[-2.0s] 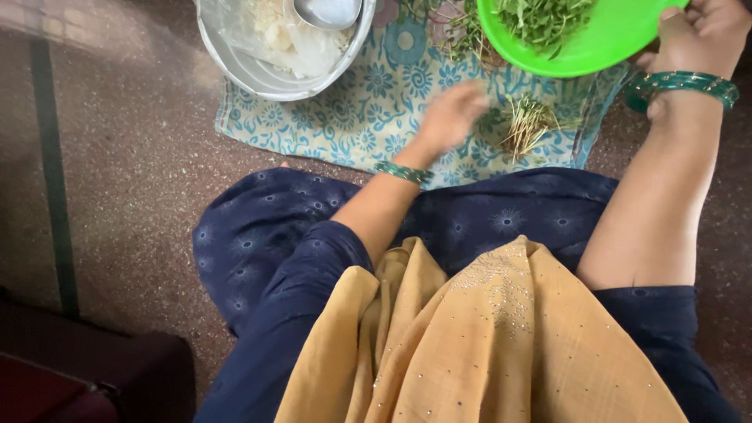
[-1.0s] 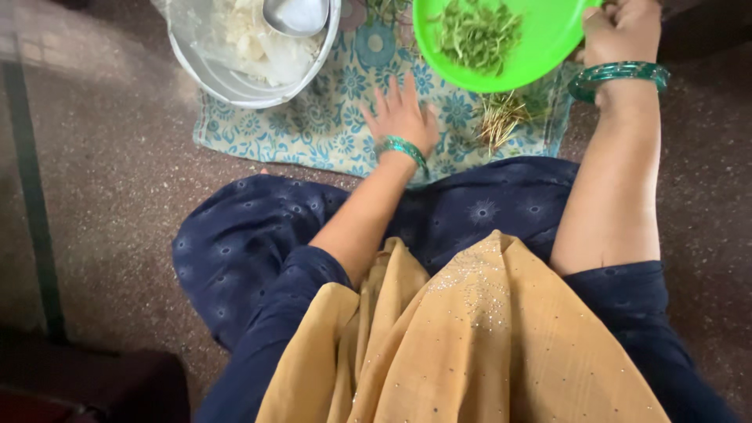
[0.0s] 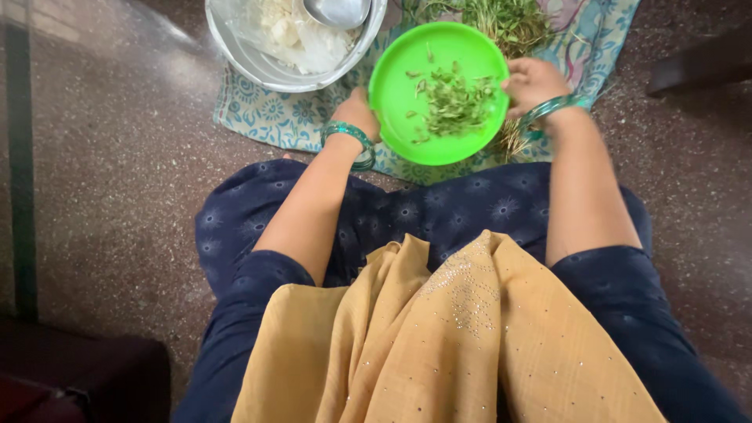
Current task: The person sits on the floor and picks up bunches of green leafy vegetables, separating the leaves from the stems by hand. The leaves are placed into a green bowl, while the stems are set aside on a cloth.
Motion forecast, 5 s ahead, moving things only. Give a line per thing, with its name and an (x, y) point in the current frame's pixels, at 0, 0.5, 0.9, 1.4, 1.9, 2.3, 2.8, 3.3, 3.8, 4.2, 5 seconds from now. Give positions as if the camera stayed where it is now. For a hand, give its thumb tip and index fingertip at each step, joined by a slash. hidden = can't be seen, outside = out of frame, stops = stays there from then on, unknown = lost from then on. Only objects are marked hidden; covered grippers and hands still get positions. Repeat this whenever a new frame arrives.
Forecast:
green plastic bowl: (438, 93) (426, 105) (405, 116) (396, 114) stops
small bunch of leafy sprigs: hidden hidden hidden hidden hidden hidden outside outside outside (494, 5) (413, 47)
left hand: (377, 113)/(367, 96) (365, 123)/(351, 106) (353, 124)/(335, 105) (373, 118)/(361, 108) (392, 127)/(377, 114) (391, 135)/(378, 124) (394, 135)/(381, 124) (395, 137)/(382, 126) (397, 116)/(389, 99) (394, 54)/(400, 29) (399, 67)/(399, 54)
right hand: (504, 81)/(499, 72) (486, 103)/(485, 102) (460, 108)/(467, 120) (481, 26)/(483, 22) (485, 18)/(496, 23) outside (531, 14)/(534, 16) outside outside (479, 25)/(477, 21) (407, 78)/(401, 74)

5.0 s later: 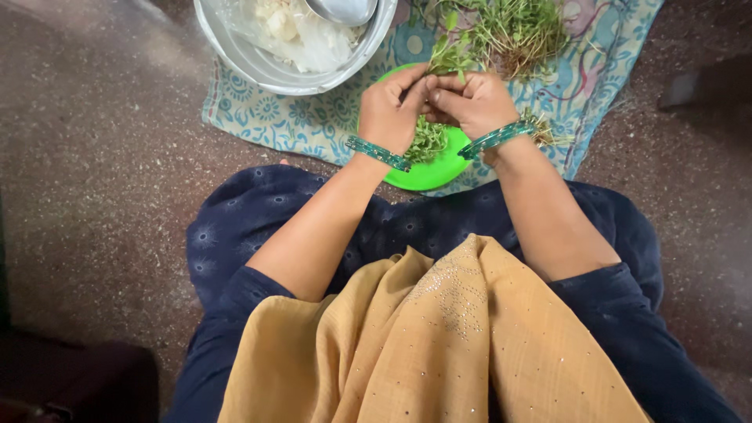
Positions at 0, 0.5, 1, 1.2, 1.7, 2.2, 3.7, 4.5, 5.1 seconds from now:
small bunch of leafy sprigs: (444, 61) (402, 44) (427, 47) (432, 54) (432, 60) (439, 76) (442, 71) (439, 56) (409, 33)
left hand: (429, 82)/(429, 67) (398, 60)/(411, 58) (408, 70)/(409, 60) (416, 73)/(416, 62) (420, 77)/(424, 64) (426, 88)/(430, 70) (420, 83)/(428, 69) (413, 69)/(427, 57) (389, 47)/(397, 40)
right hand: (435, 92)/(428, 87) (440, 81)/(426, 77) (482, 39)/(487, 22) (460, 61)/(483, 30) (453, 63)/(465, 30) (457, 67)/(466, 27) (462, 60)/(470, 31) (566, 78)/(568, 62) (442, 80)/(437, 75)

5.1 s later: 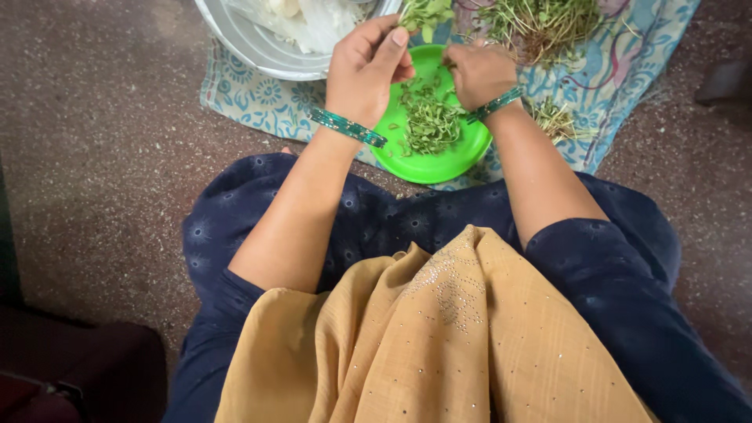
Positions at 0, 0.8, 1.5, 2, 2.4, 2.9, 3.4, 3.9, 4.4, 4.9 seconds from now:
small bunch of leafy sprigs: (421, 18) (431, 27) (454, 106) (454, 83) (443, 93) (457, 89) (458, 98) (463, 98) (461, 91) (459, 93)
left hand: (399, 33)/(407, 24) (413, 45)/(421, 38) (451, 106)/(452, 106) (439, 77)/(446, 89) (420, 63)/(416, 83) (440, 65)/(441, 98) (418, 46)/(418, 79) (410, 40)/(404, 72) (380, 26)/(375, 63) (391, 27)/(382, 63)
right hand: (454, 67)/(449, 62) (511, 45)/(507, 39) (458, 113)/(463, 111) (472, 75)/(462, 99) (455, 84)/(439, 104) (467, 78)/(456, 104) (459, 79)/(449, 107) (462, 77)/(448, 100) (482, 71)/(436, 73) (479, 71)/(443, 80)

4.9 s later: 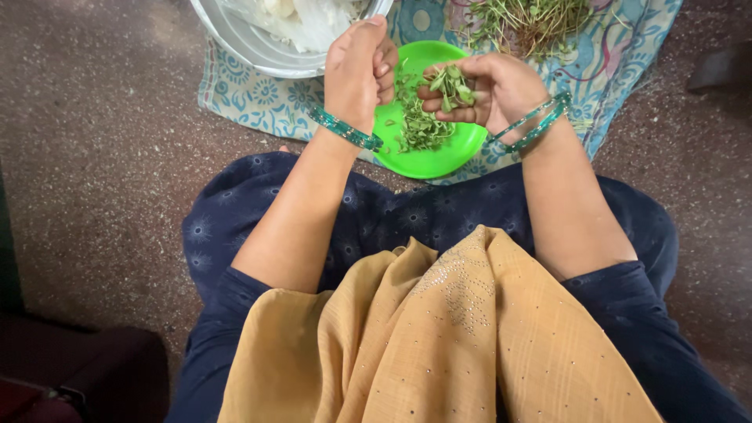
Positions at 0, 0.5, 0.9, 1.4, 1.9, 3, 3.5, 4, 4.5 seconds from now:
small bunch of leafy sprigs: (449, 86) (448, 78) (449, 68) (452, 71) hidden hidden hidden hidden hidden
left hand: (378, 20)/(371, 57) (380, 20)/(373, 60) (381, 24)/(376, 58) (382, 24)/(382, 57) (379, 19)/(374, 54) (449, 79)/(447, 93) (535, 96)/(522, 109) (541, 120)/(538, 118) (531, 50)/(522, 45)
right hand: (468, 62)/(433, 72) (467, 81)/(432, 61) (468, 88)/(439, 41) (458, 64)/(440, 65) (461, 64)/(452, 54) outside (679, 14)/(680, 30) unknown

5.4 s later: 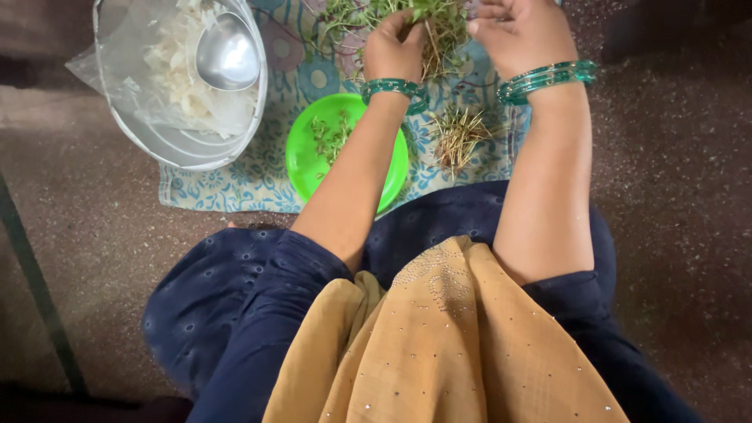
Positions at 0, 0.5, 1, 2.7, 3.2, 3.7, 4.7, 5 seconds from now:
small bunch of leafy sprigs: (421, 12) (454, 7) (456, 2) (466, 2) outside (348, 106) (323, 166) (327, 165)
left hand: (421, 24)/(415, 13) (447, 14)/(441, 7) (445, 1)/(447, 16) (450, 4)/(456, 6) outside (336, 132)/(347, 131) (313, 189)/(321, 194) (314, 187)/(323, 188)
right hand: (472, 25)/(475, 10) (475, 8)/(477, 9) outside unknown

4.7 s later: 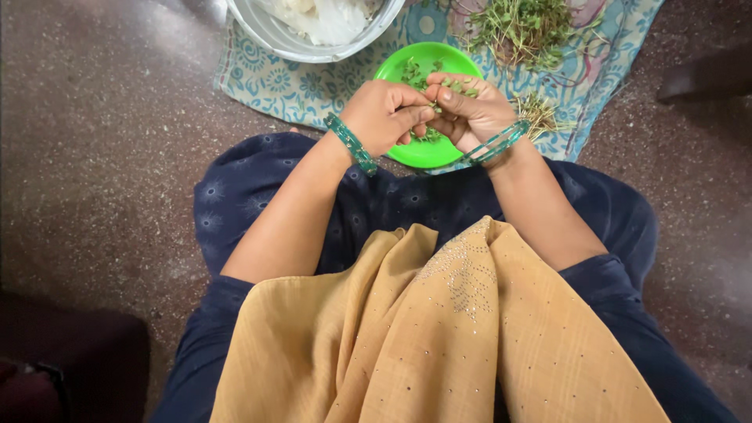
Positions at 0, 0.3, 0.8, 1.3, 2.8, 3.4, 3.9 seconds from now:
small bunch of leafy sprigs: (443, 95) (444, 97) (442, 77) (408, 59) (427, 89) (435, 89) (444, 83)
left hand: (429, 112)/(430, 121) (428, 112)/(432, 117) (420, 86)/(430, 84) (404, 62)/(412, 68) (424, 96)/(432, 98) (427, 97)/(430, 109) (430, 93)/(438, 101)
right hand: (448, 90)/(435, 81) (451, 88)/(436, 79) (462, 76)/(445, 68) (483, 65)/(446, 72) (443, 92)/(439, 58) (450, 93)/(443, 56) (460, 85)/(448, 62)

